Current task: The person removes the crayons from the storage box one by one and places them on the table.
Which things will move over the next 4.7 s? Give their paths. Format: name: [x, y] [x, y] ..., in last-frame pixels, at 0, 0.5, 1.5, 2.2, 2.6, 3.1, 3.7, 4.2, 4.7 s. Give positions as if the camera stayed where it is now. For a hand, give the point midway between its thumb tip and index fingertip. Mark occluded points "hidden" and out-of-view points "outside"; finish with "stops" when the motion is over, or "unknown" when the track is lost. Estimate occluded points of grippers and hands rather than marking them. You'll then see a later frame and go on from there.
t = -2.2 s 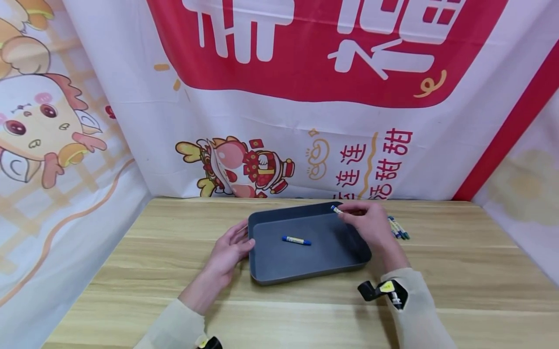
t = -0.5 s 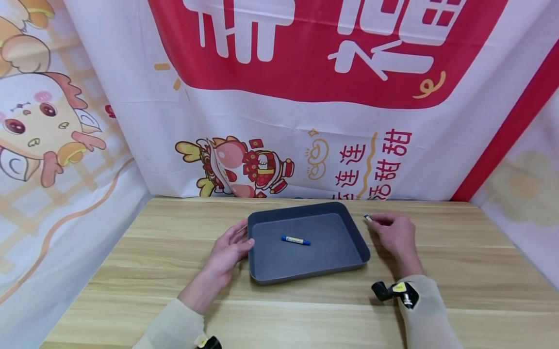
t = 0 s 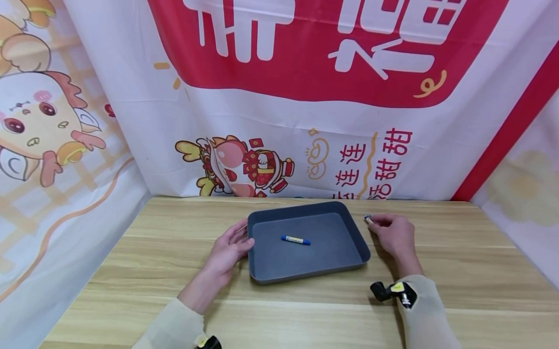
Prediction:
right hand: [365, 220] [365, 220] [359, 214] [342, 207] [333, 209] [318, 212] [295, 220] [289, 231] [288, 238]

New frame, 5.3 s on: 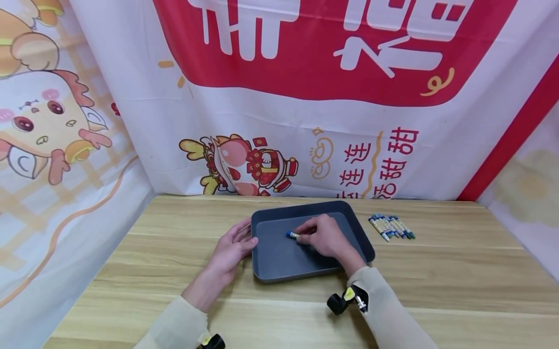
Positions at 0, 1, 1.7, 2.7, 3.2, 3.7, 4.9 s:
blue crayon with pale wrapper: [299, 237] [321, 214] [355, 208] [395, 212] [404, 219] [404, 221] [406, 225]
right hand: [292, 235] [316, 213] [349, 205] [389, 209] [398, 216] [401, 218] [403, 222]

